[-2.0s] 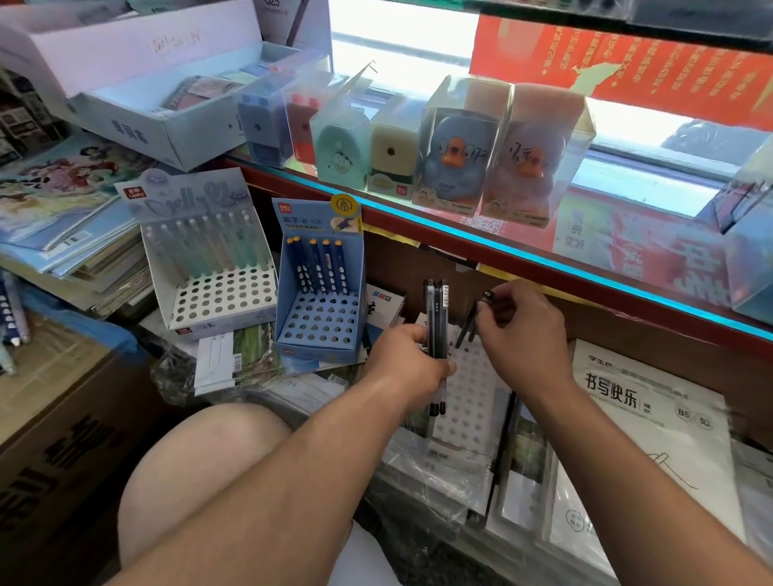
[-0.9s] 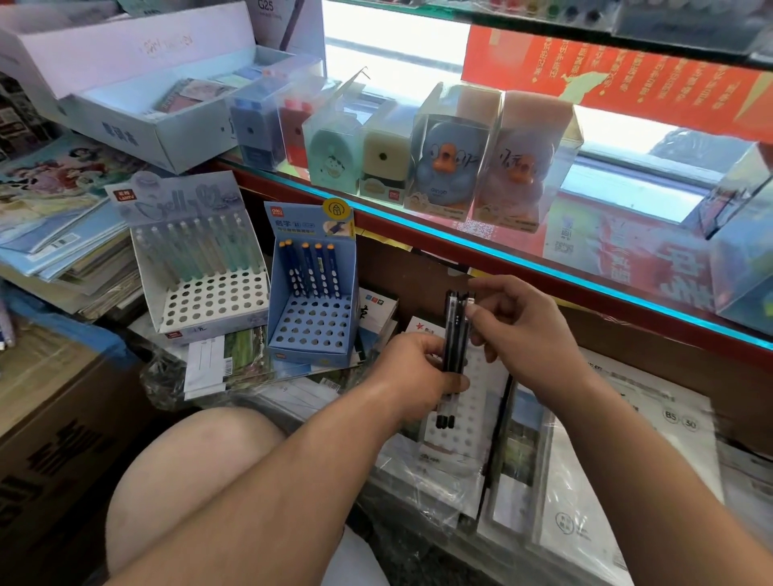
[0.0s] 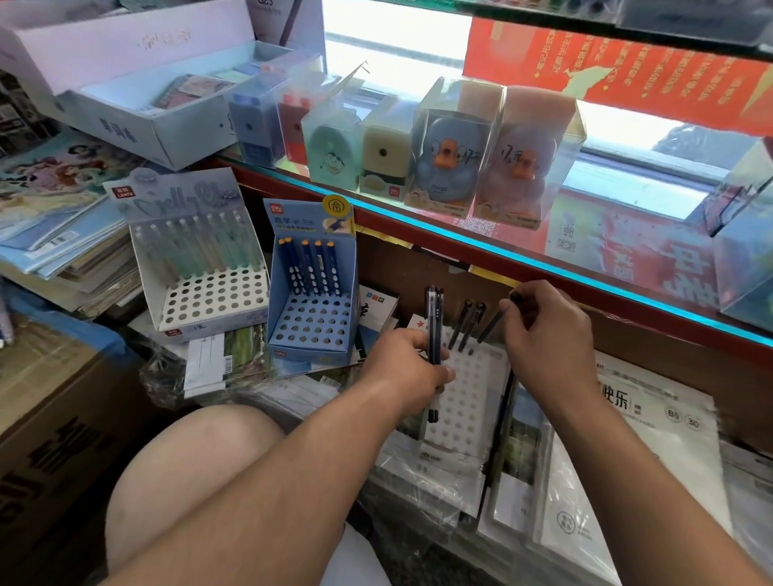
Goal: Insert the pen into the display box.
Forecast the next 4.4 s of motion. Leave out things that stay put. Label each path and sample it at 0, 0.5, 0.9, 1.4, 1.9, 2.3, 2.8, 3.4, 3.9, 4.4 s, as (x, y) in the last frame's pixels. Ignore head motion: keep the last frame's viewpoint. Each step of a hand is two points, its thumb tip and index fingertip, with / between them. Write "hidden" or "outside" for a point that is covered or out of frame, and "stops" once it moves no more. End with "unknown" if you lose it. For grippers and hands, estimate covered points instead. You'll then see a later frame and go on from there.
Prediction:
black gel pen: (495, 320) (480, 331) (481, 332) (482, 333) (482, 333) (482, 333) (482, 333) hidden hidden hidden
black gel pen: (438, 347) (442, 346) (462, 345) (502, 321) (496, 328) (490, 339) (490, 339) hidden hidden hidden
black gel pen: (431, 349) (435, 349) (454, 356) (431, 345) (437, 331) (441, 329) (503, 304) (477, 323) (472, 326) (458, 334)
left hand: (452, 369)/(448, 358) (455, 372)/(451, 360) (472, 386)/(472, 368) (456, 367)/(448, 349) (455, 364)/(446, 357) (456, 364)/(449, 357) (454, 378)/(435, 341) (451, 401)/(440, 366) stops
right hand: (506, 300)/(512, 293) (486, 315)/(489, 311) (468, 312)/(464, 300) (514, 302)/(525, 295) (501, 316)/(510, 296) (498, 312)/(503, 301) (526, 271)/(529, 261) (480, 308)/(479, 294) (472, 313)/(475, 292) (464, 328)/(464, 308)

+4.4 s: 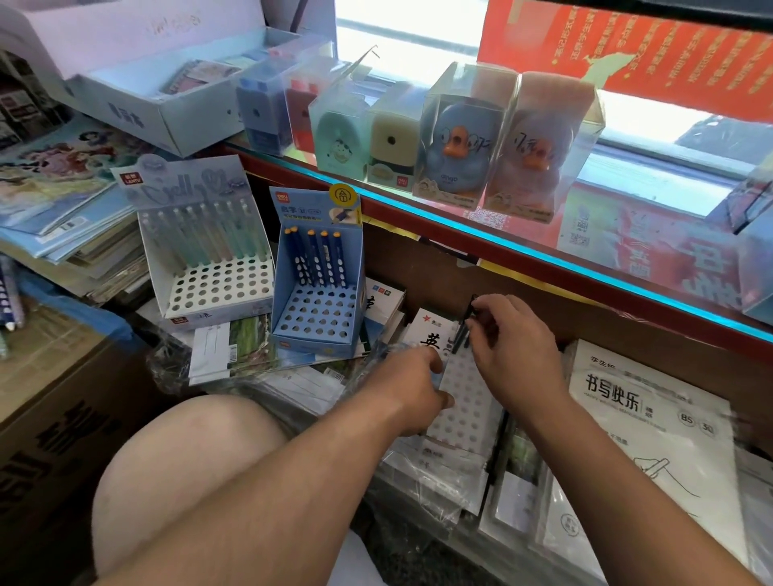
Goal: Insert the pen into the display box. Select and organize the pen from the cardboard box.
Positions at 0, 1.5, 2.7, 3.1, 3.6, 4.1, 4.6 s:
left hand: (456, 395)/(446, 365) outside outside outside outside outside outside
right hand: (470, 323)/(471, 302) outside outside outside outside outside outside

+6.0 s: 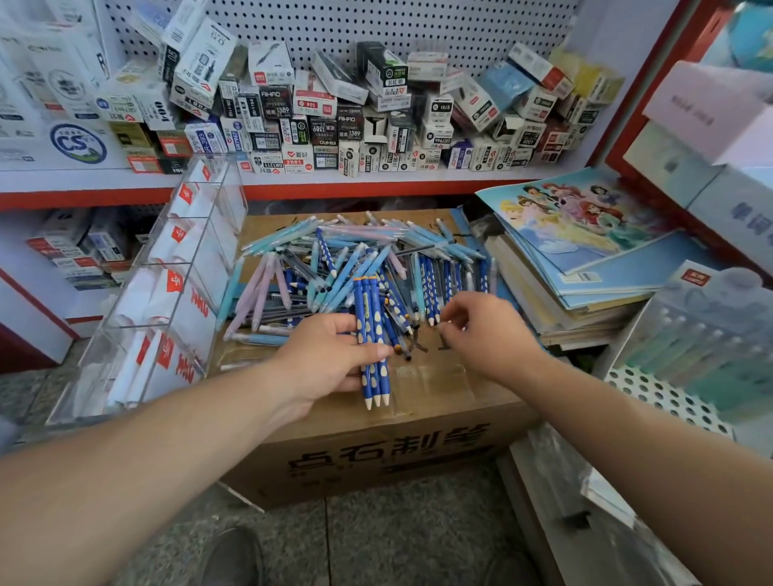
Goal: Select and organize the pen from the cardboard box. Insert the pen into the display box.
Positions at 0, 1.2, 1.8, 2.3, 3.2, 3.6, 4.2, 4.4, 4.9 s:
dark blue grooved pencil: (362, 342) (370, 348) (370, 346) (408, 343) outside outside outside outside outside
dark blue grooved pencil: (371, 341) (380, 347) (378, 345) (417, 342) outside outside outside outside outside
dark blue grooved pencil: (380, 340) (389, 347) (387, 345) (427, 341) outside outside outside outside outside
dark blue grooved pencil: (483, 277) (483, 277) (482, 278) (478, 319) outside outside outside outside outside
left hand: (392, 349)/(385, 329) (400, 356)/(385, 333) (399, 353)/(381, 329) (438, 348)/(434, 327) outside outside outside outside outside
right hand: (442, 321)/(443, 321) (459, 312)/(450, 314) (453, 326)/(465, 320) (463, 330)/(474, 341) outside outside outside outside outside

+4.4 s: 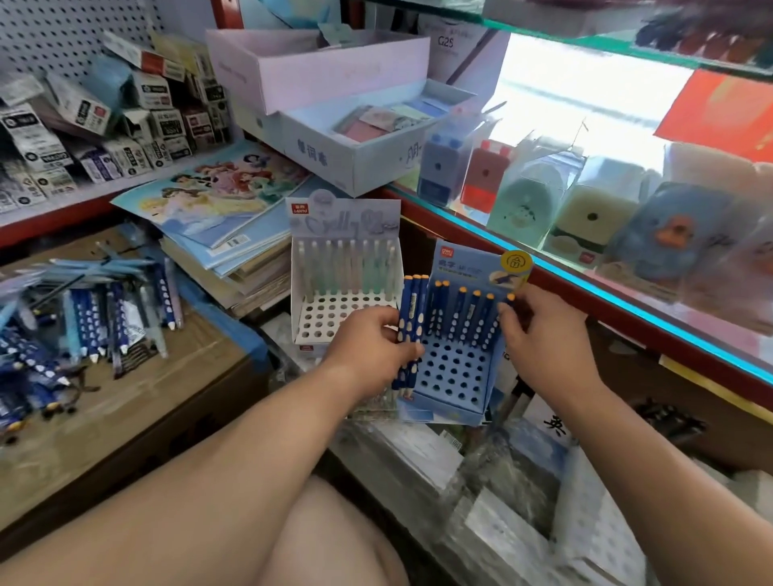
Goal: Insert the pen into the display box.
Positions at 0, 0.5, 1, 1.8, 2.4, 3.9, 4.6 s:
dark blue grooved pencil: (402, 331) (405, 334) (410, 335) (408, 340) (385, 334) (393, 341) (406, 336)
dark blue grooved pencil: (411, 331) (413, 334) (418, 336) (416, 341) (392, 332) (458, 311) (444, 319)
dark blue grooved pencil: (418, 331) (422, 334) (425, 336) (425, 339) (452, 302) (442, 315) (442, 315)
left hand: (418, 345)/(418, 327) (422, 348)/(422, 329) (424, 351)/(426, 330) (423, 356)/(426, 338) (402, 345)/(402, 333) (407, 359)/(394, 340) (410, 356)/(400, 341)
right hand: (503, 303)/(499, 298) (500, 292)/(510, 305) (495, 298)/(496, 314) (480, 293)/(481, 300) (454, 285)/(454, 280) (465, 296)/(465, 291) (441, 305)/(453, 306)

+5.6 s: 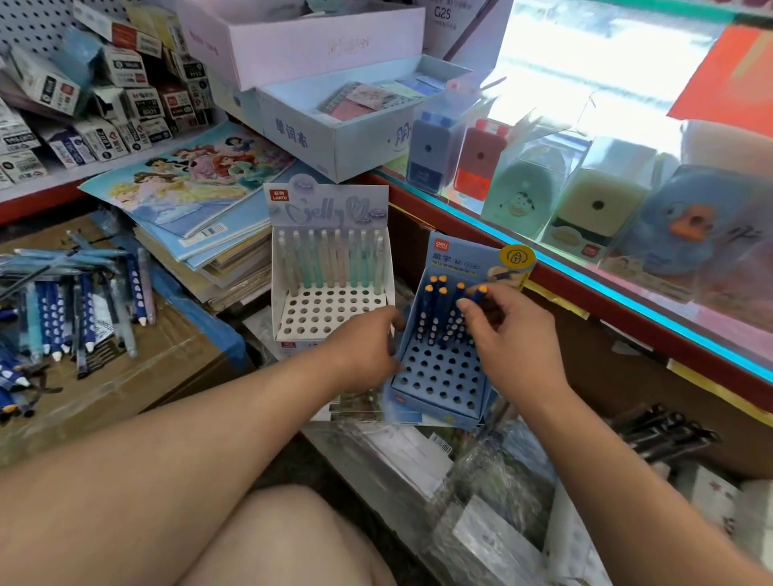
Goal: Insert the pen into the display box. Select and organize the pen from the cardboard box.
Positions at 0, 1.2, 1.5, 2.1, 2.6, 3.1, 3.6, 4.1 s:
left hand: (401, 366)/(403, 329) (386, 356)/(383, 335) (254, 327)/(239, 296) outside outside outside outside outside
right hand: (463, 298)/(464, 300) (425, 340)/(438, 324) (309, 359)/(316, 308) outside outside outside outside outside

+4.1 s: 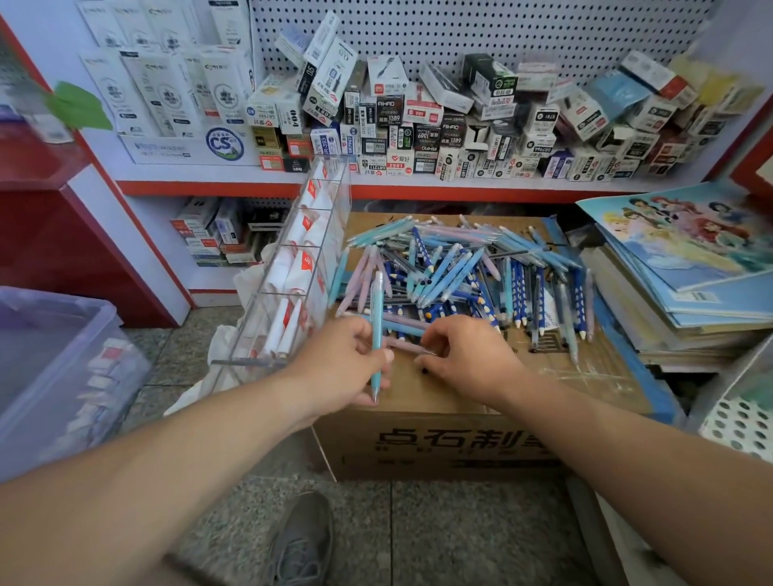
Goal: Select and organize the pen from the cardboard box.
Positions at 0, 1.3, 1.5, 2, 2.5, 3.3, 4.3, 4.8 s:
teal pastel pen: (377, 335) (382, 333) (384, 324) (391, 319) (390, 335) (397, 331) (399, 322) (401, 318)
pink pastel pen: (408, 347) (391, 333) (392, 323) (400, 319) (400, 335) (406, 331) (407, 322) (409, 319)
light blue pastel pen: (405, 329) (403, 332) (412, 306) (407, 308) (409, 335) (415, 330) (417, 322) (417, 319)
lilac pastel pen: (406, 320) (406, 320) (406, 320) (420, 323) (433, 324) (424, 325) (427, 321) (427, 318)
light blue pastel pen: hidden hidden hidden hidden (462, 274) (462, 274) (462, 274) (446, 283)
left hand: (388, 350)/(387, 347) (398, 347)/(400, 337) (402, 339)/(405, 326) (419, 333)/(421, 319) (419, 355)/(414, 333) (427, 348)/(428, 332) (434, 346)/(427, 327) (432, 343)/(427, 326)
right hand: (414, 355)/(422, 346) (420, 340)/(424, 336) (437, 326)/(441, 328) (415, 353)/(423, 353) (435, 329)/(442, 318) (427, 353)/(432, 344) (457, 303)/(454, 279) (455, 289)/(451, 282)

